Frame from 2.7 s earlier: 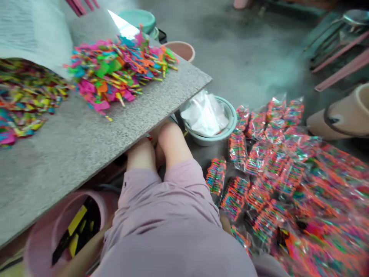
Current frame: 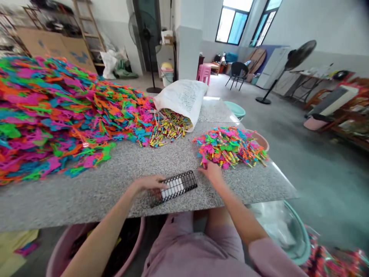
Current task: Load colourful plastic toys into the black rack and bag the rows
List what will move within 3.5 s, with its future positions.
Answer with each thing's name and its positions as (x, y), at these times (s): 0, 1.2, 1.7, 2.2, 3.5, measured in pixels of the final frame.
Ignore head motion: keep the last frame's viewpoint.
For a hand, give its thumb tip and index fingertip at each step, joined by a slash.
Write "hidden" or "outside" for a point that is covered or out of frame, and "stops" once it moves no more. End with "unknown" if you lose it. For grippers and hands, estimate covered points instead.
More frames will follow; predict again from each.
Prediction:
black plastic rack: (174, 188) (182, 178) (182, 178) (182, 178) (188, 183)
pink and green plastic toy: (205, 162) (172, 177) (163, 182) (165, 186) (166, 190)
right hand: (203, 168)/(207, 169) (163, 188)/(164, 189) (162, 190)/(162, 184) (197, 167)/(198, 165) (182, 180)/(183, 180)

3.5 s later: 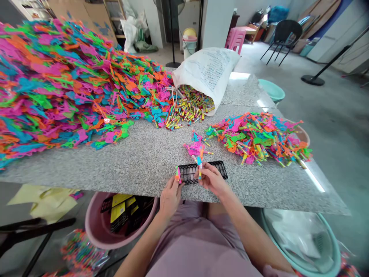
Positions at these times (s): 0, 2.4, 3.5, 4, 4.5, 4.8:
orange and blue plastic toy: (199, 159) (181, 165) stops
blue, pink and orange plastic toy: hidden (199, 155) (204, 172) (198, 171) (184, 170) (184, 169)
right hand: (196, 170)/(197, 169) (199, 177)/(200, 177) (190, 191)/(190, 190) (188, 182)/(188, 183) (185, 183)/(184, 183) (183, 182)/(185, 181)

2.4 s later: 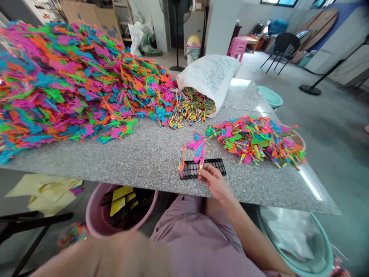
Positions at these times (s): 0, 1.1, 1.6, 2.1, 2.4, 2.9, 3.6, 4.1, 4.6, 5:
black plastic rack: (202, 168) (202, 168) (202, 168) (203, 167) (203, 167) (205, 171) (206, 167) (205, 165) (195, 160) (206, 175)
orange and blue plastic toy: (183, 160) (183, 160) (183, 160) (183, 160) (182, 160) (182, 161) (182, 156) (181, 157) (174, 155) (177, 157)
blue, pink and orange plastic toy: (201, 152) (205, 170) (199, 169) (185, 167) (185, 166) (186, 174) (185, 171) (184, 172) (181, 174) (180, 177)
pink plastic toy: (194, 145) (194, 145) (194, 145) (194, 145) (194, 145) (194, 145) (205, 151) (188, 158) (188, 160) (188, 162)
right hand: (200, 171)/(200, 171) (191, 184)/(191, 184) (188, 178)/(188, 178) (186, 179)/(185, 179) (184, 177)/(186, 177) (192, 172)/(189, 167) (197, 165)/(198, 164) (184, 163)/(182, 157) unknown

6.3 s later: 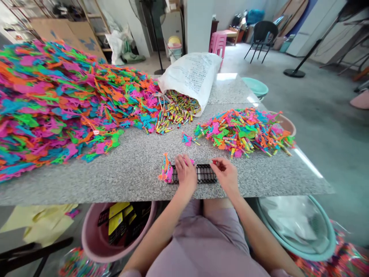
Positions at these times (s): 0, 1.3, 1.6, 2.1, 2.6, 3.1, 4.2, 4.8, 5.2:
pink plastic toy: (192, 162) (218, 166) (218, 167) (203, 179) (175, 163) (168, 165) (165, 165) (167, 170) (169, 170)
blue and pink plastic toy: (187, 139) (187, 139) (187, 139) (187, 139) (187, 139) (187, 139) (187, 163) (193, 162) (191, 164)
left hand: (192, 166)/(185, 156) (216, 165)/(211, 161) (217, 167)/(213, 163) (199, 182)/(193, 163) (171, 183)/(171, 169) (170, 179)/(168, 170) (171, 183)/(175, 168) (172, 182)/(175, 172) (171, 181)/(172, 175)
right hand: (211, 164)/(211, 163) (227, 171)/(219, 163) (226, 172)/(215, 167) (209, 179)/(207, 180) (174, 168)/(173, 162) (171, 167)/(170, 165) (184, 173)/(183, 171) (187, 174)/(187, 174) (186, 178)/(186, 174)

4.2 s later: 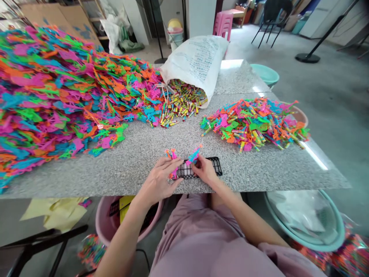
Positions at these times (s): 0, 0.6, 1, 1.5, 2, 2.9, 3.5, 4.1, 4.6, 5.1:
black plastic rack: (198, 168) (199, 165) (200, 165) (200, 163) (199, 165) (195, 170) (194, 169) (191, 167) stops
orange and blue plastic toy: (169, 155) hidden hidden hidden hidden (167, 164) (165, 164) (162, 163) (163, 159) hidden
pink plastic toy: (175, 159) (177, 163) (177, 163) (177, 164) (177, 169) (172, 163) (171, 163) stops
blue and pink plastic toy: (194, 156) (201, 155) (198, 157) (186, 166) (182, 167) (180, 168) (174, 164) stops
green and blue plastic toy: hidden hidden hidden hidden hidden (200, 124) (200, 124) (200, 124) (200, 124) (193, 120)
green plastic toy: hidden hidden hidden hidden hidden hidden hidden hidden (199, 135) (194, 141)
left hand: (180, 177)/(184, 161) (181, 176)/(184, 165) (180, 175)/(180, 169) (179, 174)/(180, 168) (178, 174)/(183, 161) (175, 174)/(166, 160) (181, 180)/(167, 163) (177, 172)/(155, 162) (179, 170)/(153, 160) (177, 172)/(178, 158)
right hand: (191, 166)/(191, 164) (195, 167)/(195, 167) (194, 171)/(193, 167) (183, 175)/(184, 174) (183, 176)/(181, 174) (180, 181)/(178, 169) (181, 180)/(173, 163) (182, 180)/(180, 158) (194, 144)/(191, 144) (197, 126)/(200, 123)

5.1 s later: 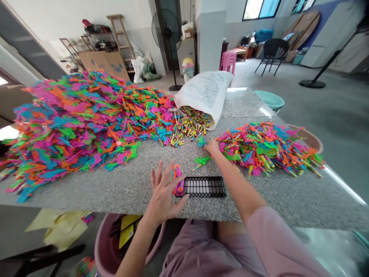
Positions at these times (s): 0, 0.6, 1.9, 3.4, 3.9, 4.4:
black plastic rack: (201, 187) (201, 186) (198, 185) stops
green and blue plastic toy: (202, 142) (187, 174) (184, 181) (190, 175) (185, 175) hidden
green plastic toy: (202, 162) (202, 162) (198, 155) (183, 177) (182, 180) hidden
green and pink plastic toy: hidden hidden hidden (227, 162) (199, 170) (180, 173)
left hand: (185, 193)/(186, 178) (182, 192)/(186, 181) (186, 191)/(188, 182) (185, 186)/(185, 181) (182, 191)/(183, 188) (182, 189)/(186, 186)
right hand: (205, 146)/(209, 143) (186, 177)/(184, 172) (202, 163)/(202, 162) (230, 172)/(233, 169) (194, 178)/(193, 174) (179, 171)/(177, 171)

